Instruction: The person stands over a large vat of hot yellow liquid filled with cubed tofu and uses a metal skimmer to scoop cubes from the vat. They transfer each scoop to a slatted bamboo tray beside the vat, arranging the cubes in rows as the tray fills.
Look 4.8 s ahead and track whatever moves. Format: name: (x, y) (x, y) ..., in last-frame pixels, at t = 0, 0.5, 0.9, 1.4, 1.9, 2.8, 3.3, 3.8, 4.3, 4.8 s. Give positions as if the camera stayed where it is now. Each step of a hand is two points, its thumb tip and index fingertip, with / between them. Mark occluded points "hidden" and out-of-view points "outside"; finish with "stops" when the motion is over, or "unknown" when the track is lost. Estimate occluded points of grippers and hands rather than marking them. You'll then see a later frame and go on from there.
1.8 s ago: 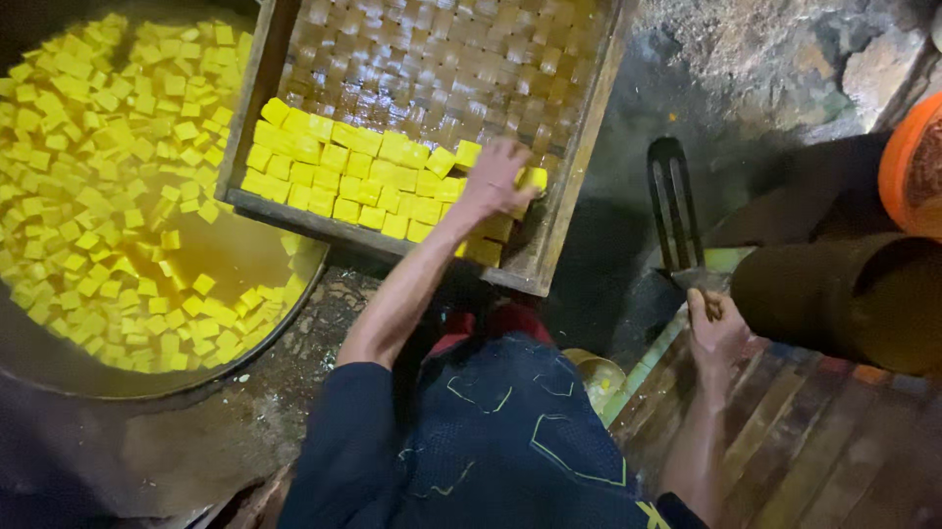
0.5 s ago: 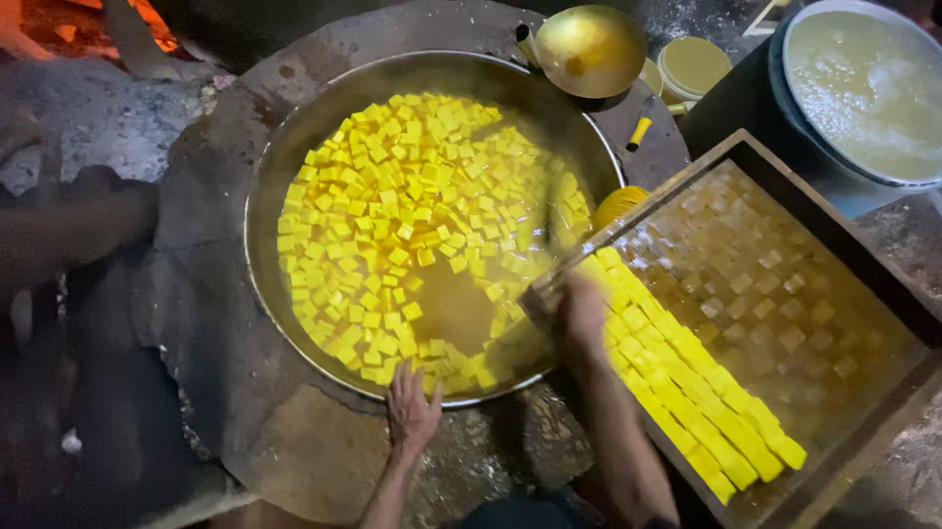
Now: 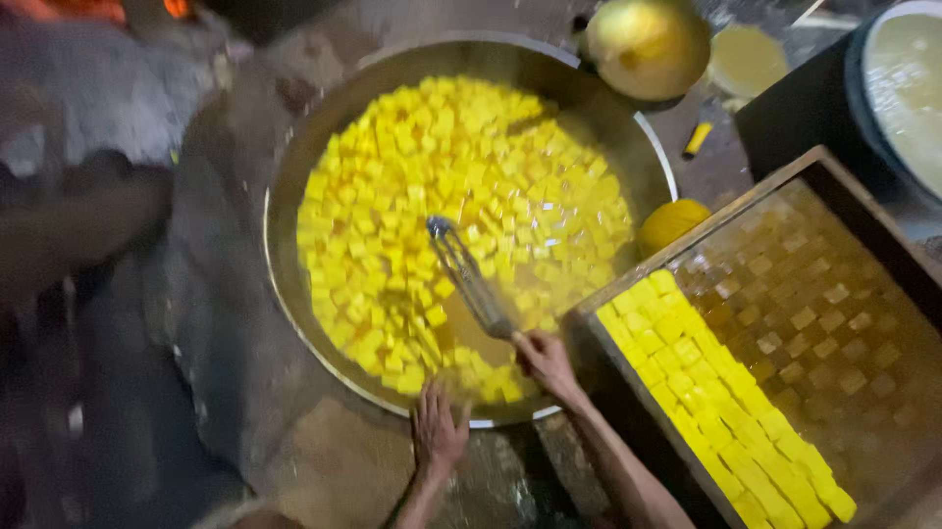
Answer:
slotted metal skimmer: (477, 291) (499, 334) (464, 289) (496, 306) (492, 336) (480, 309) (475, 302) (442, 273) (681, 314) (763, 339)
scoop of yellow tofu cubes: hidden hidden (464, 253) (493, 292) (480, 321) (479, 303) (468, 288) (429, 249) (662, 281) (700, 307)
left hand: (468, 404)/(446, 379) (472, 412)/(450, 389) (472, 413)/(452, 393) (473, 407)/(454, 388) (474, 409)/(456, 388) (474, 410)/(458, 394) (474, 412)/(457, 395) (471, 414)/(453, 397) (457, 410)/(445, 394) (530, 399)/(524, 385)
right hand: (526, 327)/(526, 343) (525, 370)/(537, 380) (466, 306)/(465, 325) (514, 347)/(518, 356) (506, 355)/(522, 361) (500, 343)/(514, 353) (488, 320)/(500, 318) (459, 304)/(468, 301) (704, 391)/(717, 386) (765, 416)/(778, 397)

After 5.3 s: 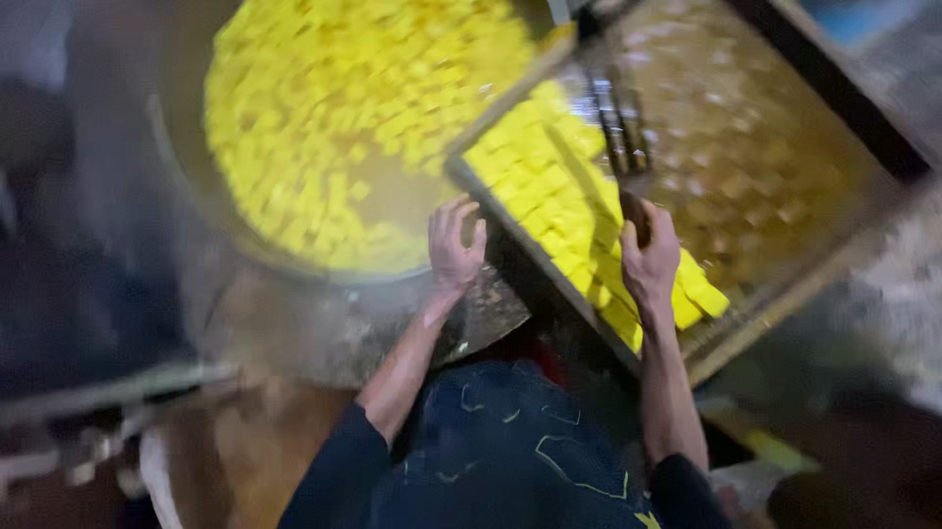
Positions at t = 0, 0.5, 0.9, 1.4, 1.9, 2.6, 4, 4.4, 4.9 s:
slotted metal skimmer: (620, 135) (408, 203) (387, 182) (378, 145) (655, 219) (700, 281) (368, 173) (375, 156) (420, 196)
scoop of yellow tofu cubes: hidden hidden (361, 145) (351, 108) (654, 165) (593, 181) (596, 162) stops
scoop of yellow tofu cubes: hidden hidden hidden hidden hidden hidden (352, 137) (353, 121) (401, 178)
left hand: (478, 225)/(470, 208) (397, 263)/(375, 244) (410, 276)/(390, 259) (412, 281)/(395, 265) (374, 260)/(364, 244) (628, 187)/(623, 169) (379, 275)/(366, 265) stops
right hand: (620, 228)/(624, 208) (435, 227)/(453, 231) (394, 200)/(413, 211) (407, 190)/(419, 196) (656, 284)/(666, 294) (691, 349)/(706, 352) (369, 189)/(378, 205) (385, 197)/(400, 197) (428, 223)/(448, 233)

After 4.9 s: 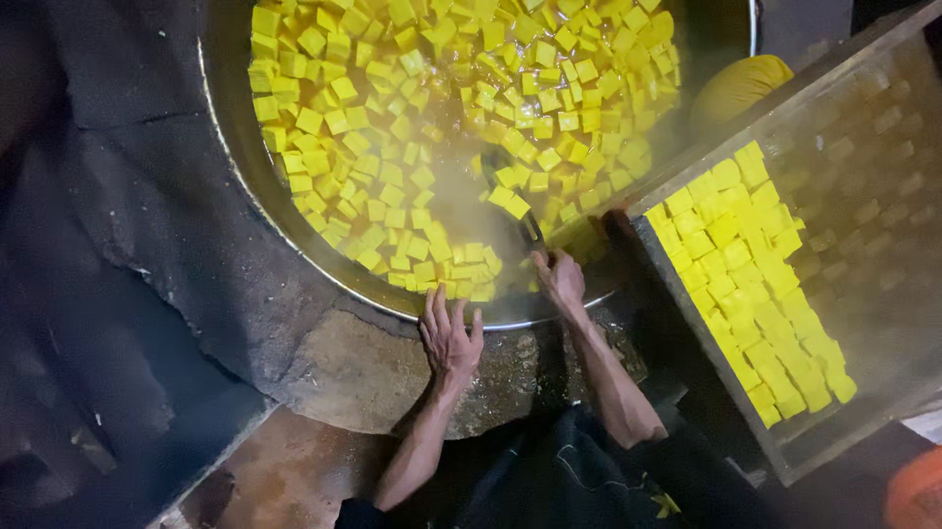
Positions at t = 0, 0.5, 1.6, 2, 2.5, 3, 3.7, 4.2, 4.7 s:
slotted metal skimmer: (517, 213) (499, 192) (817, 314) (849, 332) (867, 377) (824, 324) (522, 248) (466, 168) (660, 250)
scoop of yellow tofu cubes: (508, 197) (490, 155) (812, 291) (798, 300) (784, 294) (792, 296) hidden hidden hidden
scoop of yellow tofu cubes: hidden hidden hidden hidden hidden hidden hidden (459, 118) (650, 195)
left hand: (478, 314)/(462, 298) (472, 317)/(455, 303) (582, 302)/(581, 290) (724, 288)/(735, 266) (766, 297)/(789, 271) (704, 321)/(717, 296) (489, 313)/(468, 299) (492, 331)/(476, 317) (447, 326)/(437, 318)
right hand: (530, 250)/(543, 258) (492, 209)/(503, 211) (824, 375)/(836, 370) (846, 401)/(865, 405) (852, 450)/(874, 454) (823, 392)/(841, 390) (551, 280)/(568, 281) (466, 198)/(473, 208) (686, 333)/(683, 324)

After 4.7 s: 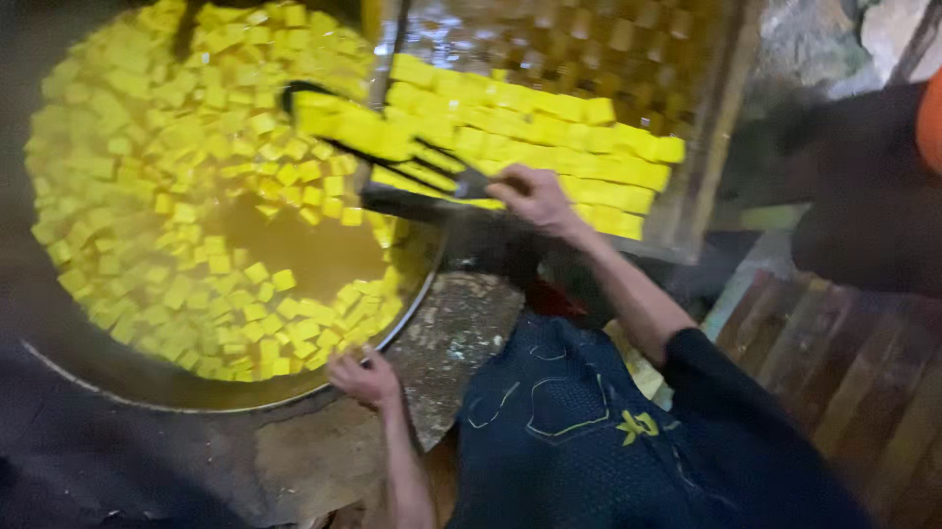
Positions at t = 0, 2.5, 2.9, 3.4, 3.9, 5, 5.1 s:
slotted metal skimmer: (412, 154) (527, 75) (356, 241) (287, 259) (284, 235) (221, 179) (224, 156)
scoop of yellow tofu cubes: hidden hidden hidden (239, 247) (235, 229) (191, 159) (184, 133)
right hand: (496, 192)/(496, 186) (592, 166)/(589, 162) (396, 241)/(414, 227) (296, 264)/(321, 261) (297, 243)/(316, 232) (282, 206)/(293, 210) (306, 186)/(313, 192)

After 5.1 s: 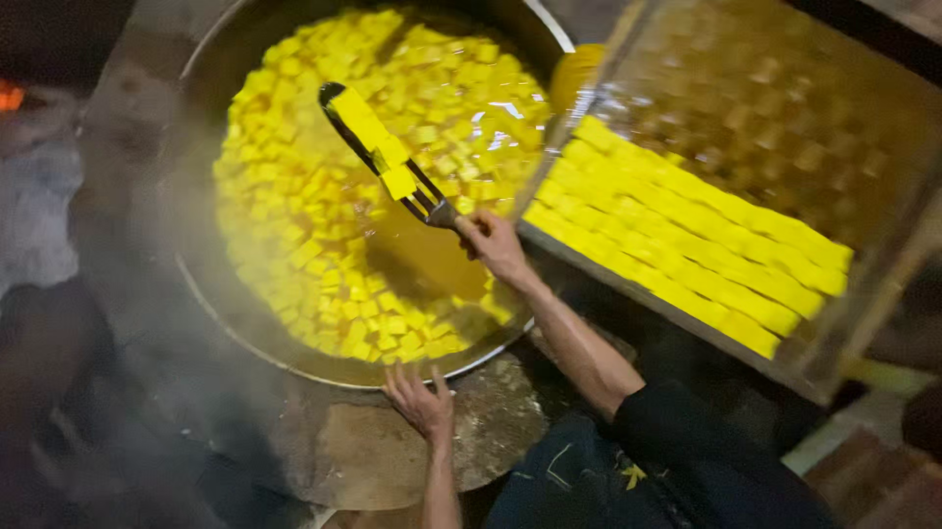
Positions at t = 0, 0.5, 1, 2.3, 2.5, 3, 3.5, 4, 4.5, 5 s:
slotted metal skimmer: (400, 172) (698, 133) (692, 121) (425, 217) (400, 198) (436, 262) (365, 205) (724, 177) (759, 179) (481, 233)
scoop of yellow tofu cubes: (375, 143) (666, 107) (635, 110) (635, 110) (635, 110) (635, 110) (635, 110) hidden hidden hidden
scoop of yellow tofu cubes: hidden hidden hidden (383, 183) (364, 171) (412, 252) (332, 178) (689, 144) (713, 164) (711, 156)
left hand: (436, 366)/(418, 360) (619, 307)/(601, 276) (537, 350)/(516, 335) (483, 344)/(453, 331) (484, 344)/(455, 331) (484, 344)/(456, 332) (476, 351)/(450, 340) (475, 330)/(455, 320) (521, 319)/(502, 309) (460, 336)/(437, 330)
right hand: (458, 219)/(458, 224) (739, 165)/(752, 161) (727, 180)/(747, 173) (435, 231)/(458, 233) (421, 223)/(439, 225) (461, 273)/(478, 279) (413, 240)/(419, 244) (778, 236)/(785, 229) (804, 241)/(823, 233) (566, 278)/(566, 271)

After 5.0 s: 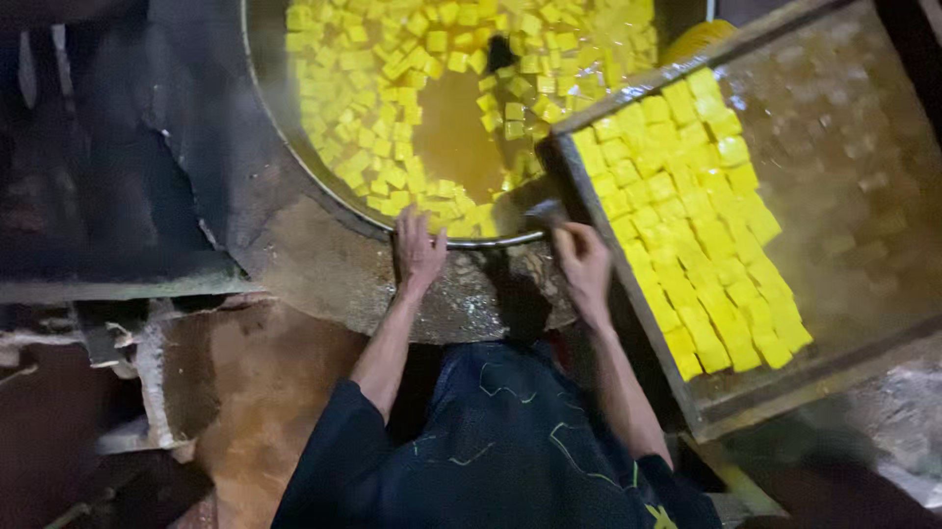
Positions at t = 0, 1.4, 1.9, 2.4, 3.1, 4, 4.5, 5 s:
slotted metal skimmer: (523, 147) (479, 129) (471, 138) (452, 119) (701, 227) (866, 367) (784, 285) (474, 138)
scoop of yellow tofu cubes: hidden (467, 104) (465, 115) (438, 90) (692, 180) (748, 263) hidden hidden
left hand: (445, 224)/(430, 207) (466, 251)/(453, 233) (466, 250)/(451, 232) (463, 250)/(449, 232) (423, 239)/(410, 225) (748, 278)/(768, 247) (626, 278)/(644, 252) (464, 211)/(447, 191)
right hand: (564, 233)/(568, 228) (476, 151)/(494, 164) (485, 174)/(492, 186) (452, 141)/(469, 152) (709, 307)/(715, 306) (858, 446)/(886, 462) (765, 363)/(775, 365) (494, 173)/(498, 195)

